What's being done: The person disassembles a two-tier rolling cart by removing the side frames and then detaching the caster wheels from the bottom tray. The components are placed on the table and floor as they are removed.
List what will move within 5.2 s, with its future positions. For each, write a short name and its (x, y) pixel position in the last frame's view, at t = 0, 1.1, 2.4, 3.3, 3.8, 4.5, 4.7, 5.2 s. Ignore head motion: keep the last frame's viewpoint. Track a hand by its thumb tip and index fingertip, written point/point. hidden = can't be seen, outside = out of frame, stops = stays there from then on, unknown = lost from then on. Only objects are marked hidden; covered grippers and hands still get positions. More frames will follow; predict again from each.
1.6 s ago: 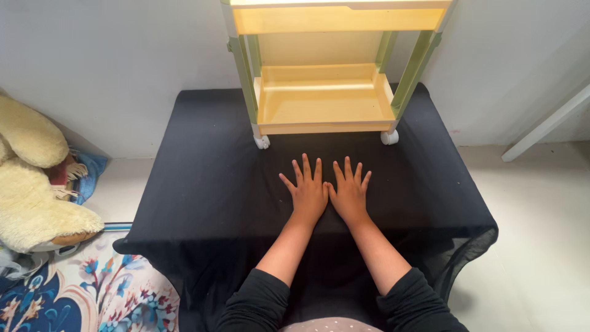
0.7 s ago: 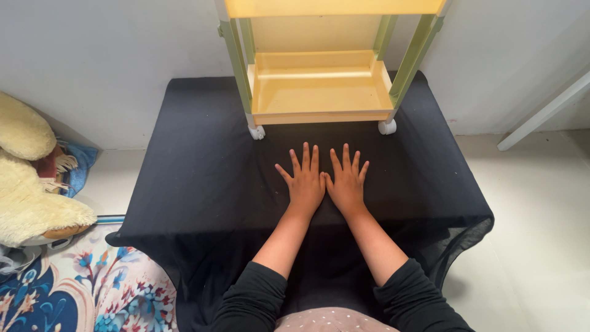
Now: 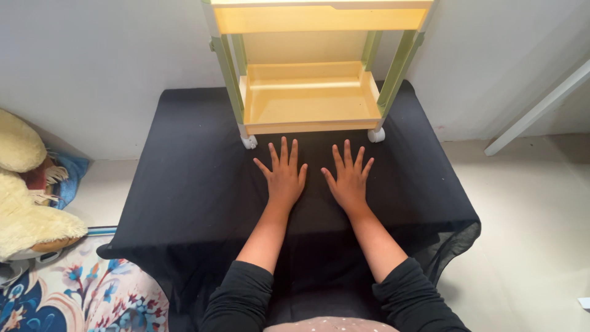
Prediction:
wheeled cart base with yellow tray and green side frames: (311, 92) (307, 96) (280, 144) (271, 152) (256, 161) (260, 145) stops
two-tray cart section with green side frames: (321, 14) outside (296, 5) (256, 10) (232, 17) outside outside (235, 5)
left hand: (306, 167)/(294, 141) (304, 139)/(298, 128) (409, 102)/(366, 22) (240, 71)/(244, 70) (171, 64)/(182, 63) (217, 120)/(200, 115) (226, 130)/(199, 124) (229, 126)/(214, 121)
right hand: (322, 170)/(335, 147) (310, 135)/(309, 117) (342, 109)/(404, 66) (270, 124)/(270, 70) (214, 113)/(210, 64) (196, 103)/(218, 70) (194, 105)/(220, 71) (199, 99)/(229, 73)

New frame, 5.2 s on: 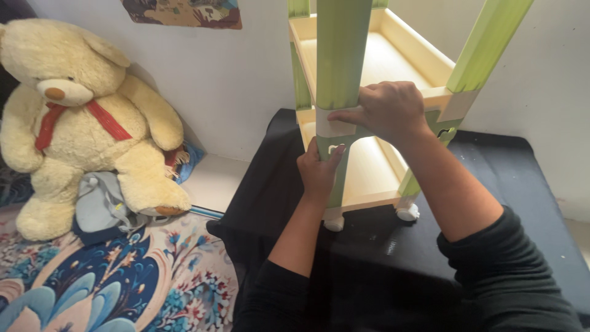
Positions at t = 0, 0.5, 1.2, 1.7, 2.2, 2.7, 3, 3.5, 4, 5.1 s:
wheeled cart base with yellow tray and green side frames: (363, 168) (368, 164) (349, 179) (353, 173) (357, 173) (354, 172) (357, 169) (350, 171) (352, 172) (362, 173)
two-tray cart section with green side frames: (383, 51) (386, 46) (343, 55) (357, 56) (359, 54) (356, 55) (361, 52) (352, 55) (348, 56) (369, 58)
left hand: (343, 147)/(332, 140) (344, 145)/(334, 137) (411, 110)/(375, 88) (430, 111)/(384, 108) (431, 102)/(383, 106) (427, 95)/(374, 108) (433, 90)/(383, 102) (404, 137)/(413, 104) (405, 127)/(408, 117) (380, 121)/(391, 86)
right hand: (330, 119)/(359, 103) (330, 114)/(356, 95) (366, 166)/(417, 123) (374, 146)/(389, 133) (375, 145)/(388, 134) (374, 145)/(386, 135) (373, 146)/(387, 132) (373, 146)/(383, 137) (370, 150)/(384, 141) (409, 149)/(420, 138)

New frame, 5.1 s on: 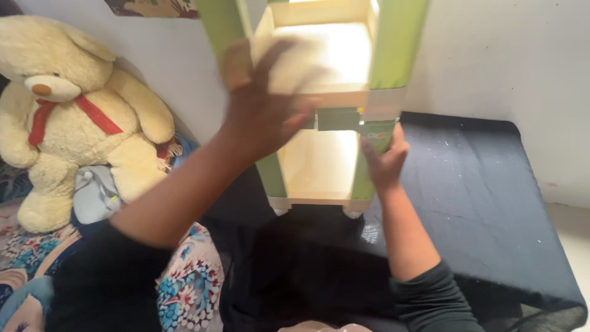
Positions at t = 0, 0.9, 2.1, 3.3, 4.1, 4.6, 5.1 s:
wheeled cart base with yellow tray and green side frames: (318, 161) (293, 162) (315, 161) (343, 155) (332, 154) (337, 159) (307, 157)
two-tray cart section with green side frames: (318, 46) (302, 48) (328, 48) (351, 56) (348, 49) (339, 51) (315, 56)
left hand: (312, 108)/(316, 73) (276, 127)/(272, 124) (296, 164)/(245, 148) (326, 131)/(268, 76) (257, 114)/(237, 64) (341, 129)/(326, 86) (421, 143)/(395, 107)
right hand: (361, 137)/(375, 126) (244, 112)/(253, 104) (400, 104)/(419, 70) (310, 178)/(321, 147) (415, 141)/(470, 129) (421, 171)/(450, 149) (372, 192)/(402, 167)

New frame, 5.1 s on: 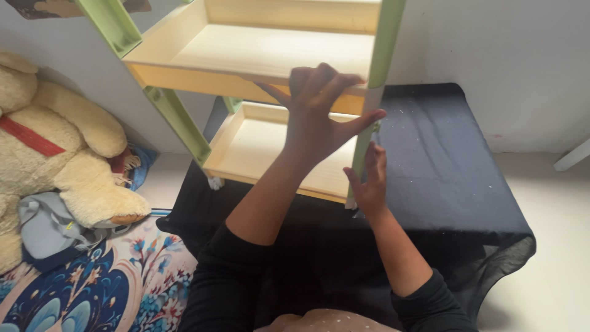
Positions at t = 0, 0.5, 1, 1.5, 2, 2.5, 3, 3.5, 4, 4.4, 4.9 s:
wheeled cart base with yellow tray and green side frames: (277, 148) (325, 156) (308, 162) (296, 165) (290, 166) (292, 166) (282, 164) (299, 173) (302, 169) (290, 153) (289, 161)
two-tray cart section with green side frames: (267, 41) (308, 38) (310, 45) (297, 46) (295, 47) (301, 38) (282, 42) (283, 45) (282, 40) (279, 41) (293, 47)
left hand: (384, 115)/(355, 83) (299, 101)/(293, 82) (284, 120)/(226, 73) (297, 145)/(239, 111) (295, 148)/(240, 110) (294, 148)/(237, 111) (267, 149)/(195, 123) (380, 103)/(319, 108) (382, 83)/(314, 89) (297, 83)/(270, 70) (169, 111)/(192, 86)
right hand: (344, 170)/(368, 141) (295, 190)/(304, 162) (302, 151)/(308, 125) (260, 136)/(225, 76) (259, 135)/(235, 78) (257, 126)/(239, 64) (352, 133)/(427, 76) (343, 146)/(359, 137) (346, 149)/(360, 143) (279, 171)/(289, 159) (320, 142)/(321, 120)

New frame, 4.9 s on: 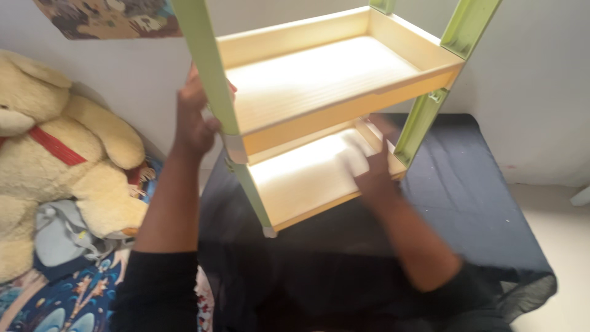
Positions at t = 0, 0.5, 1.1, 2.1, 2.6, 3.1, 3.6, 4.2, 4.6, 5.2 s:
wheeled cart base with yellow tray and green side frames: (318, 173) (323, 167) (322, 162) (332, 162) (335, 165) (333, 164) (329, 168) (328, 166) (296, 166) (296, 166)
two-tray cart section with green side frames: (327, 66) (325, 54) (331, 46) (337, 55) (343, 58) (344, 63) (339, 63) (345, 55) (357, 56) (338, 28)
left hand: (213, 121)/(229, 99) (252, 110)/(201, 65) (220, 91)/(182, 38) (448, 172)/(419, 126) (449, 155)/(438, 126) (448, 155)/(438, 134) (443, 164)/(436, 150) (433, 175)/(402, 138) (243, 69)/(218, 40) (188, 51)/(167, 14)
right hand: (344, 157)/(347, 136) (456, 42)/(495, 6) (464, 50)/(482, 17) (463, 72)/(506, 23) (473, 72)/(494, 28) (467, 86)/(467, 62) (429, 126)/(451, 90) (454, 107)/(475, 64) (461, 117)/(492, 57) (464, 93)/outside

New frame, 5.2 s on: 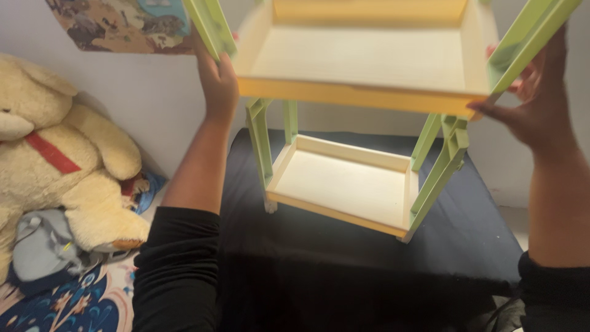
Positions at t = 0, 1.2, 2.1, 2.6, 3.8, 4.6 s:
wheeled cart base with yellow tray and green side frames: (343, 175) (343, 175) (343, 175) (343, 175) (343, 175) (294, 162)
two-tray cart section with green side frames: (364, 46) (4, 289) outside outside outside outside
left hand: (221, 56)/(208, 22) outside outside outside outside (377, 239)/(360, 199)
right hand: (467, 111)/(548, 28) (134, 242)/(131, 201) (171, 301)/(164, 281) (156, 312)/(167, 275) outside/(153, 313) (345, 247)/(371, 215)

